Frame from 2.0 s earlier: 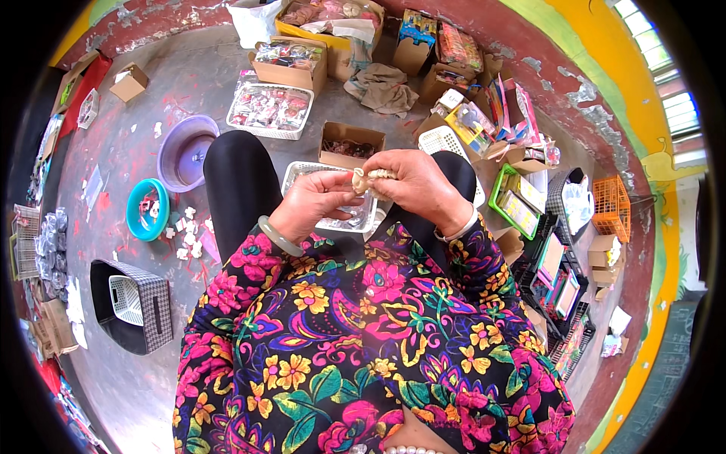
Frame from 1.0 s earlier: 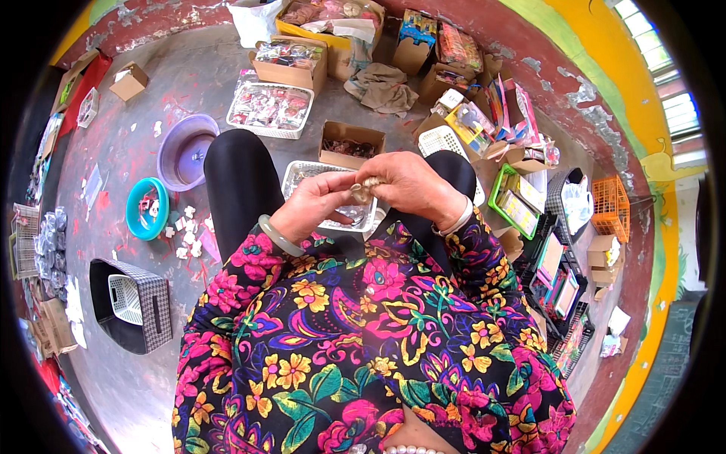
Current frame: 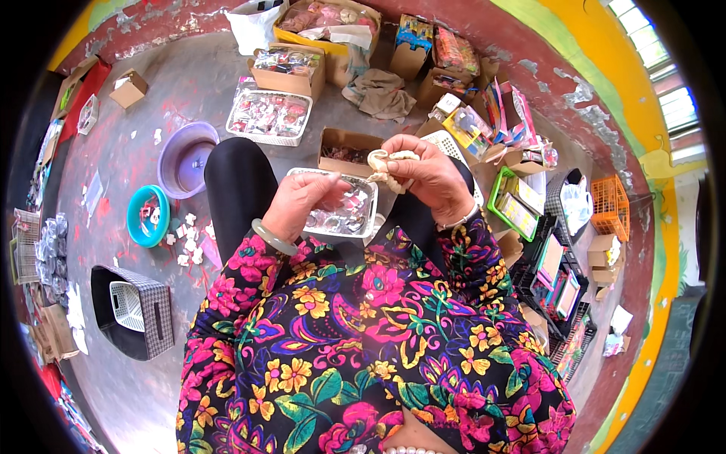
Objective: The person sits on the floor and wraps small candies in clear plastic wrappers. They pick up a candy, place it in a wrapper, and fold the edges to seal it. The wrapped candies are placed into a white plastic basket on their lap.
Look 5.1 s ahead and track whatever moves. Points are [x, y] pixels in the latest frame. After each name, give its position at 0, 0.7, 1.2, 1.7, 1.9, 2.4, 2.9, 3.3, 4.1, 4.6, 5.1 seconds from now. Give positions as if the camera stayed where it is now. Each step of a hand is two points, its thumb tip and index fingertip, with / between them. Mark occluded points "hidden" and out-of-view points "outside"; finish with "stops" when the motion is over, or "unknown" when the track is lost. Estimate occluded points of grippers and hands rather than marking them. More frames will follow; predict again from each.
cream hair tie with tan ribbon bow: [386, 165] [370, 170] [361, 186] [362, 184] [364, 183] [380, 168] [380, 177] [371, 171] [371, 181] [390, 159] [362, 171]
left hand: [331, 176]/[343, 180] [356, 184]/[360, 187] [355, 193]/[352, 199] [354, 186]/[352, 187] [346, 183]/[352, 183] [348, 187]/[354, 170] [354, 193]/[360, 186] [347, 186]/[357, 181] [340, 175]/[352, 184] [323, 166]/[338, 173] [343, 185]/[355, 182]
right hand: [388, 165]/[382, 156] [370, 176]/[368, 164] [359, 190]/[360, 182] [359, 187]/[359, 168] [360, 189]/[359, 177] [380, 172]/[380, 164] [378, 185]/[375, 179] [375, 173]/[367, 167] [372, 186]/[366, 185] [397, 152]/[388, 149] [364, 176]/[357, 153]

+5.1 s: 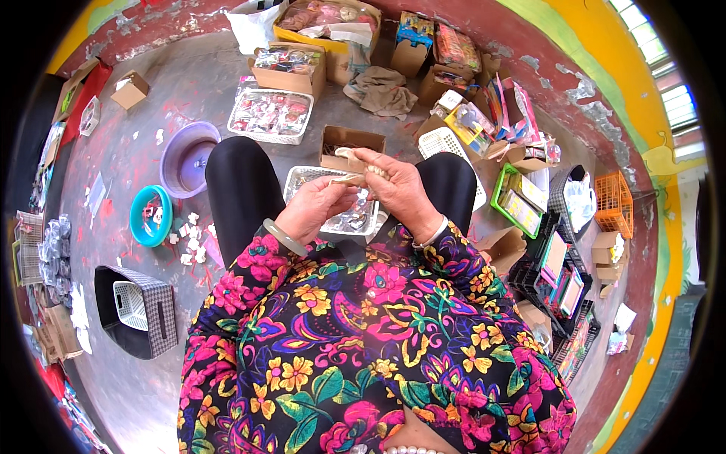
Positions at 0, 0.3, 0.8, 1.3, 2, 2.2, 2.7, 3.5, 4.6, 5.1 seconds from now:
cream hair tie with tan ribbon bow: [362, 169] [349, 175] [378, 148] [375, 170] [381, 166] [379, 174] [370, 175] [372, 173] [368, 185] [366, 172]
left hand: [344, 183]/[356, 181] [341, 180]/[354, 179] [332, 179]/[343, 172] [329, 174]/[343, 176] [329, 175]/[341, 174] [330, 175]/[343, 173] [342, 185]/[348, 175] [340, 180]/[348, 162] [332, 175]/[340, 172] [342, 182]/[348, 169]
right hand: [364, 174]/[357, 151] [359, 187]/[350, 159] [394, 158]/[386, 141] [383, 175]/[369, 155] [375, 177]/[370, 144] [377, 182]/[370, 147] [369, 177]/[358, 154] [367, 179]/[359, 167] [364, 194]/[357, 185] [363, 175]/[355, 160]

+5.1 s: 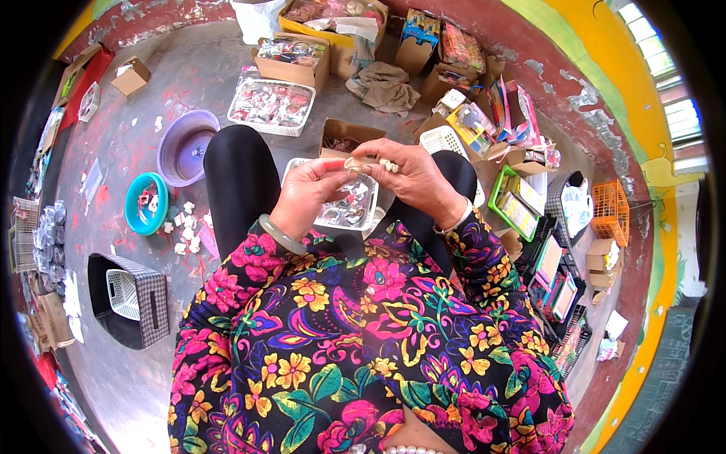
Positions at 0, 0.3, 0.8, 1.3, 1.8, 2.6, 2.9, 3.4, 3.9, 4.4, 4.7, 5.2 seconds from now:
cream hair tie with tan ribbon bow: [370, 166] [365, 167] [374, 174] [371, 174] [364, 174] [361, 168] [356, 162] [357, 161] [352, 163] [356, 169] [349, 179] [352, 168]
left hand: [345, 175]/[350, 162] [348, 177]/[351, 159] [351, 181]/[357, 161] [350, 182]/[358, 173] [354, 183]/[361, 171] [342, 170]/[354, 163] [335, 166]/[349, 160] [336, 170]/[352, 163] [336, 166]/[350, 160] stops
right hand: [367, 168]/[359, 153] [362, 170]/[354, 153] [361, 179]/[356, 170] [373, 181]/[364, 167] [365, 178]/[358, 163] [365, 168]/[360, 155] [369, 167]/[365, 145] [365, 162]/[374, 159] [356, 165]/[360, 143] [362, 165]/[360, 154] [358, 177]/[351, 166] [363, 157]/[358, 148]

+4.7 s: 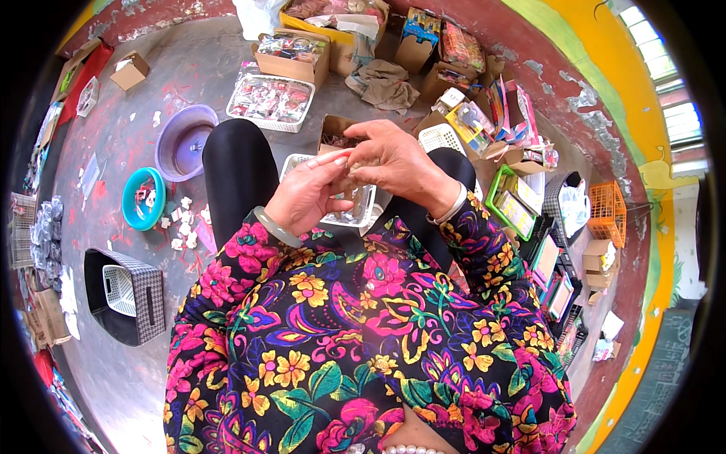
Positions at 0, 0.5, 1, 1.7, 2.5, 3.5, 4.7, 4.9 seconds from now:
left hand: [338, 159]/[354, 153] [335, 158]/[353, 149] [336, 158]/[353, 152] [337, 156]/[353, 153] [346, 167]/[354, 151] [351, 177]/[361, 160] [326, 153]/[348, 154] [326, 153]/[347, 152]
right hand: [360, 173]/[352, 162] [365, 152]/[360, 143] [366, 161]/[360, 152] [357, 172]/[348, 166] [375, 154]/[373, 146] [368, 160]/[366, 155] [353, 154]/[351, 151] [354, 157]/[353, 154]

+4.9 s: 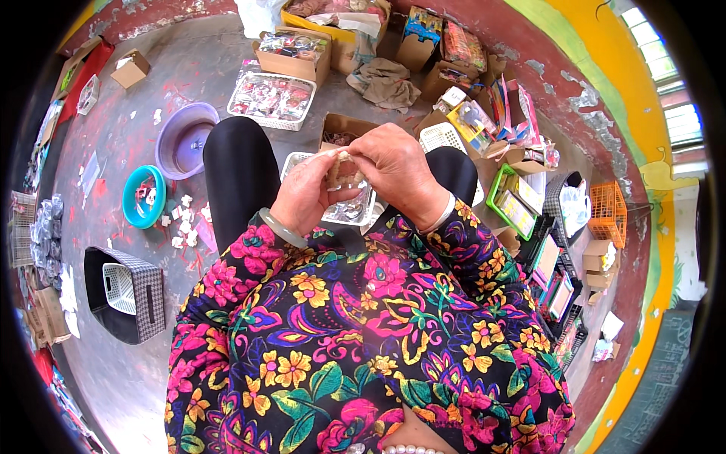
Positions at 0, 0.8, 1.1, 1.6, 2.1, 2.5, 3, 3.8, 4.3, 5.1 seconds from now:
small clear plastic bag with red strip: [345, 174] [344, 174] [343, 181] [347, 170] [352, 159] [352, 164] [350, 164] [351, 151] [350, 173] [343, 148]
left hand: [328, 152]/[350, 151] [329, 148]/[352, 141] [335, 151]/[357, 145] [348, 165]/[360, 165] [335, 157]/[348, 154] [337, 159]/[349, 152] [339, 160]/[352, 152] [345, 163]/[352, 143] [346, 164]/[357, 151] [332, 147]/[343, 142]
right hand: [357, 157]/[356, 154] [345, 186]/[347, 166] [355, 186]/[350, 172] [360, 171]/[350, 158] [359, 163]/[360, 141] [361, 165]/[358, 152] [358, 167]/[355, 151] [360, 163]/[355, 147] [358, 170]/[352, 162] [353, 152]/[345, 147]

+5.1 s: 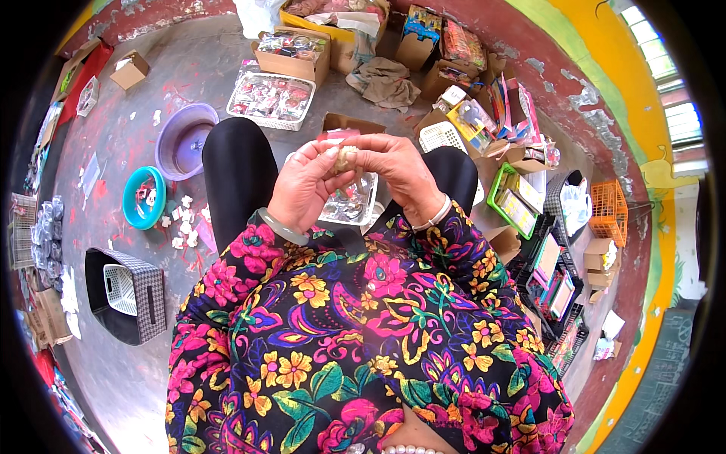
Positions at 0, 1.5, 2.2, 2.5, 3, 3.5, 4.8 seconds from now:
cream hair tie with tan ribbon bow: [345, 160] [361, 147] [357, 164] [360, 164] [353, 177] [358, 181] [349, 189]
small clear plastic bag with red strip: [341, 148] [360, 140] [357, 161] [359, 161] [354, 170] [356, 172] [350, 191]
left hand: [331, 147]/[341, 142] [349, 128]/[359, 130] [339, 142]/[351, 141] [342, 140]/[353, 141] [340, 145]/[351, 146] [354, 151]/[360, 147] [350, 155]/[361, 149]
right hand: [351, 152]/[343, 147] [372, 127]/[367, 128] [373, 142]/[364, 147] [379, 140]/[370, 140] [369, 151]/[364, 148] [373, 155]/[371, 147] [359, 158]/[357, 147]

